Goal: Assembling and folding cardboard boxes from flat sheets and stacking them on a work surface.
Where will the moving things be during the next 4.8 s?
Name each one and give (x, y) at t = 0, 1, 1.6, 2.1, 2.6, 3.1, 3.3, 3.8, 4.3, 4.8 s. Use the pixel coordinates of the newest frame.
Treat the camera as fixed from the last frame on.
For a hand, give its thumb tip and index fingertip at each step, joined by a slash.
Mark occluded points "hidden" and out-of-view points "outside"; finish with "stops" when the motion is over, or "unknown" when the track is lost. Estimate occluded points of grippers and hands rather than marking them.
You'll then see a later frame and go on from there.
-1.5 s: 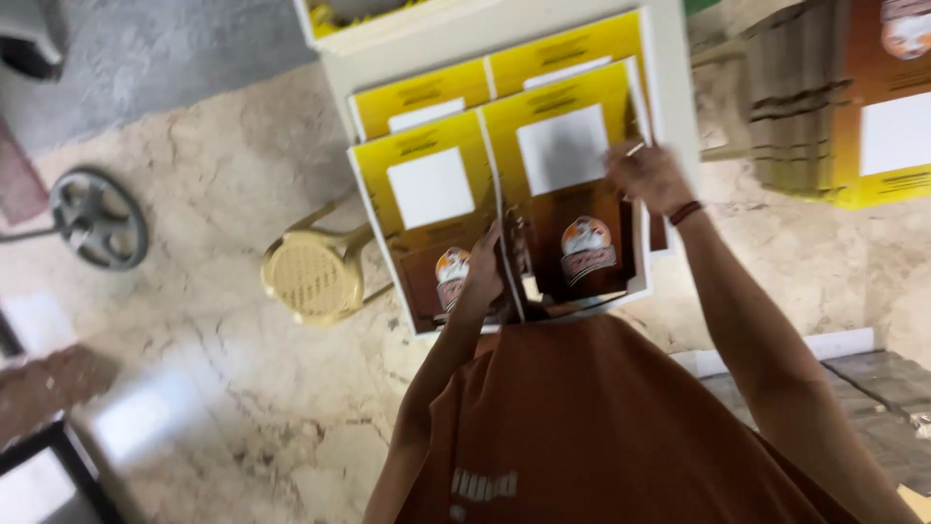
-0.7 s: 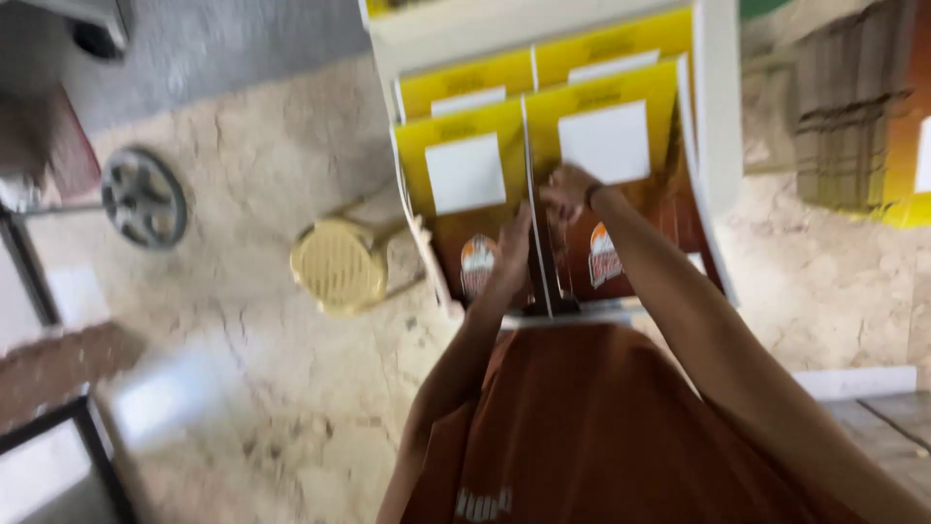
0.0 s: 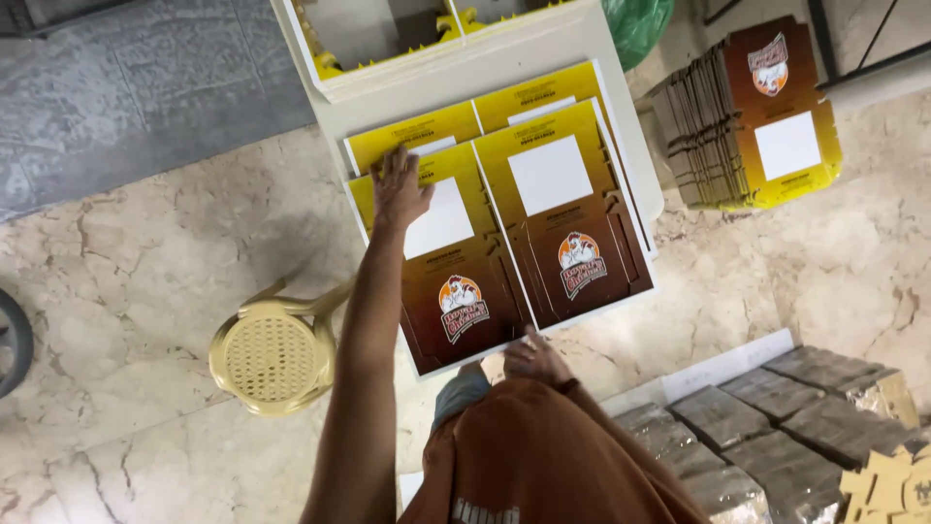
printed die-cut cardboard sheets with white border: (502, 240) (498, 272) (533, 285) (520, 245) (500, 222) (497, 216) (494, 220) (502, 219) (506, 223) (507, 225)
left hand: (434, 184)/(419, 152) (480, 359)/(470, 352) (435, 380)/(434, 359) (439, 359)/(436, 343) (408, 340)/(391, 331) (415, 339)/(390, 337) (415, 341)/(387, 342) (617, 264)/(601, 220) (637, 267)/(614, 206) (628, 266)/(617, 205)
right hand: (524, 328)/(513, 335) (690, 307)/(639, 305) (644, 351)/(641, 346) (666, 297)/(660, 286) (630, 263)/(629, 258) (641, 271)/(638, 263) (639, 262)/(636, 260) (643, 270)/(643, 267) (648, 269)/(645, 276) (641, 273)/(657, 293)

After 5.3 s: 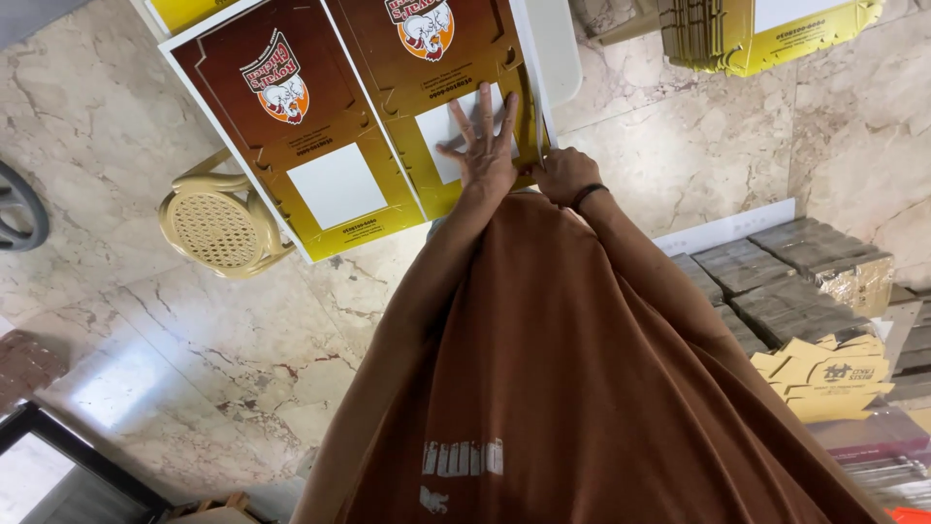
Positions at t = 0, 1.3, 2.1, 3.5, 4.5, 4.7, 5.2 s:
printed die-cut cardboard sheets with white border: (372, 105) (381, 122) (384, 132) (380, 117) (380, 117) (379, 116) (382, 107)
left hand: (497, 168)/(514, 95) (429, 179)/(485, 177) (426, 173)/(485, 180) (427, 176)/(483, 152) (435, 176)/(482, 142) (438, 172)/(480, 141) (461, 196)/(470, 160)
right hand: (531, 167)/(551, 180) (464, 196)/(462, 208) (431, 218)/(433, 225) (417, 209)/(422, 209) (430, 206)/(426, 235) (414, 215)/(410, 243) (518, 172)/(516, 179)

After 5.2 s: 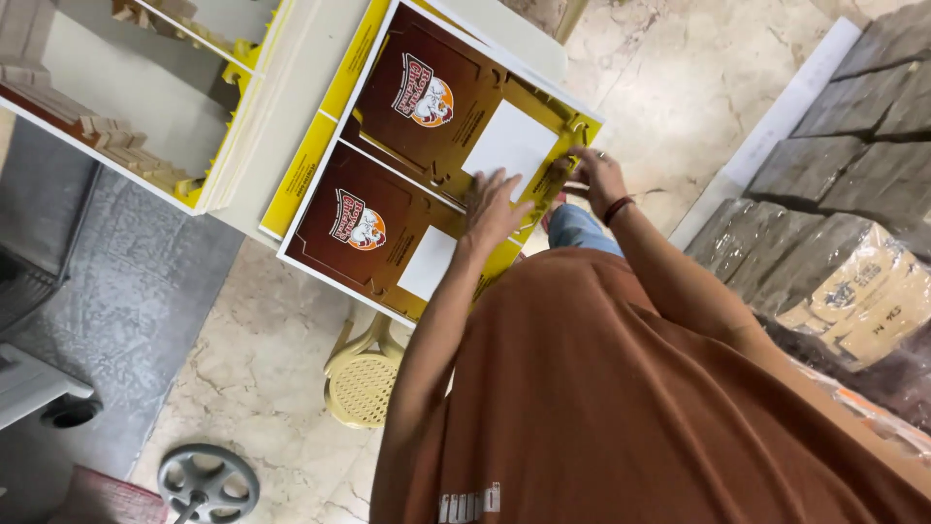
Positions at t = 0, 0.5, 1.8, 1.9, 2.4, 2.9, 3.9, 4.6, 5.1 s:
printed die-cut cardboard sheets with white border: (432, 189) (435, 188) (429, 187) (428, 188) (422, 186) (420, 184) (408, 200) (423, 170) (429, 175)
brown and yellow flat box blanks: hidden (468, 126) (451, 122) (452, 121) (577, 33) outside outside stops
left hand: (535, 202)/(523, 172) (577, 161)/(572, 157) (588, 157)/(569, 155) (584, 163)/(566, 161) (578, 150)/(563, 146) (553, 199)/(535, 184) (601, 284)/(592, 293) (464, 332)/(448, 342) (445, 329)/(423, 332)
right hand: (567, 146)/(569, 156) (609, 81)/(582, 113) (559, 141)/(553, 138) (561, 142)/(551, 140) outside outside outside (555, 181)/(553, 187) (494, 234)/(511, 244)

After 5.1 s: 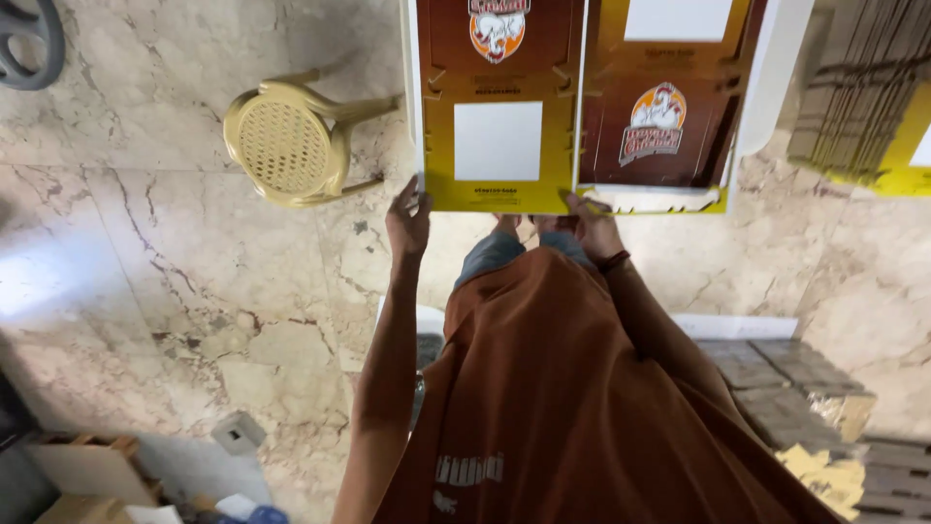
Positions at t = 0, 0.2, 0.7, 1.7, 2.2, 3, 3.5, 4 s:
printed die-cut cardboard sheets with white border: (582, 80) (581, 92) (568, 104) (572, 119) (568, 116) (543, 119) (560, 115) (549, 136)
left hand: (430, 194)/(411, 174) (485, 180)/(459, 143) (564, 175)/(538, 107) (548, 197)/(557, 127) (547, 209)/(552, 127) (510, 177)/(543, 126) (480, 179)/(528, 190) (468, 174)/(523, 193)
right hand: (563, 186)/(563, 208) (563, 192)/(559, 203) (563, 203)/(572, 212) (555, 200)/(558, 211) (561, 198)/(538, 213) (541, 208)/(536, 215) (511, 199)/(500, 216) (509, 199)/(496, 217)

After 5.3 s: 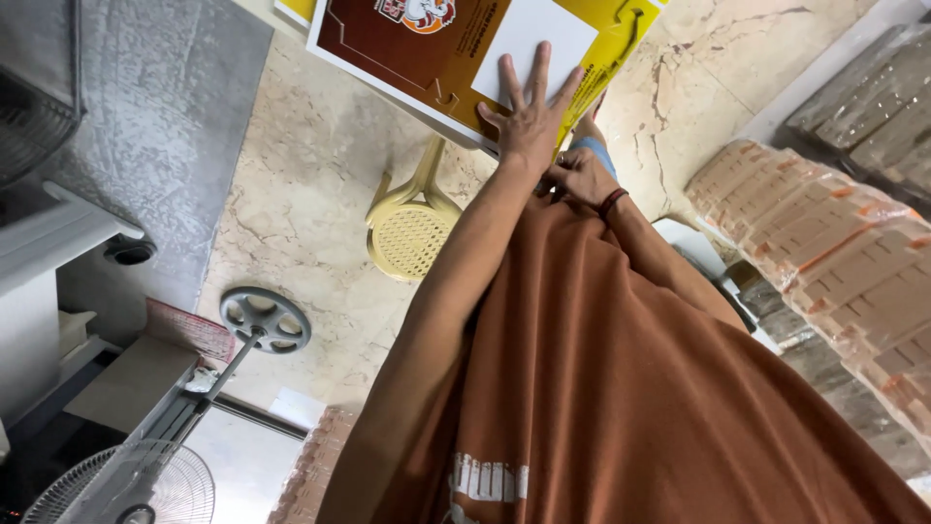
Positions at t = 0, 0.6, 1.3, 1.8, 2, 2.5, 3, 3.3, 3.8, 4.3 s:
printed die-cut cardboard sheets with white border: (509, 36) (516, 34) (522, 13) outside outside outside outside outside outside outside
left hand: (519, 117)/(580, 64) (541, 126)/(593, 72) (541, 136)/(588, 68) (512, 123)/(501, 91) (491, 141)/(449, 118) (502, 127)/(435, 119) (475, 98)/(415, 81) (463, 107)/(438, 80) (472, 104)/(437, 77) (443, 89)/(425, 45)
right hand: (539, 166)/(544, 185) (560, 146)/(548, 156) (551, 155)/(562, 187) (680, 57)/(683, 55) outside outside outside outside outside outside

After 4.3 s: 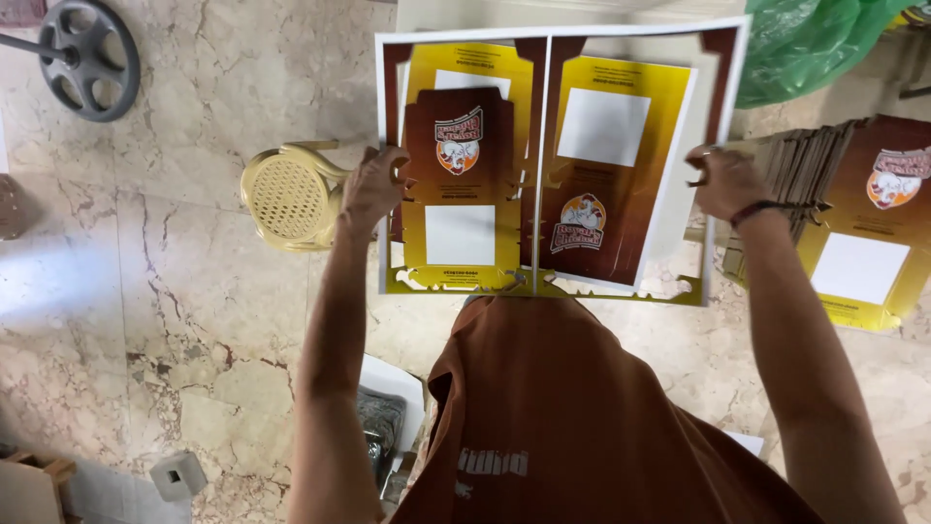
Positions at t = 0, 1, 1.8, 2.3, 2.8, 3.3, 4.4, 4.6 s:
printed die-cut cardboard sheets with white border: (543, 167) outside outside outside stops
brown and yellow flat box blanks: (460, 192) (460, 192) (460, 192) (456, 180) (468, 218) (647, 232) (882, 219) (886, 216)
left hand: (396, 182)/(415, 159) outside outside (412, 192)/(374, 163) (438, 253)/(428, 234) (601, 276)/(598, 249) (508, 345)/(489, 329) (505, 346)/(486, 332)
right hand: (706, 191)/(684, 158) outside unknown

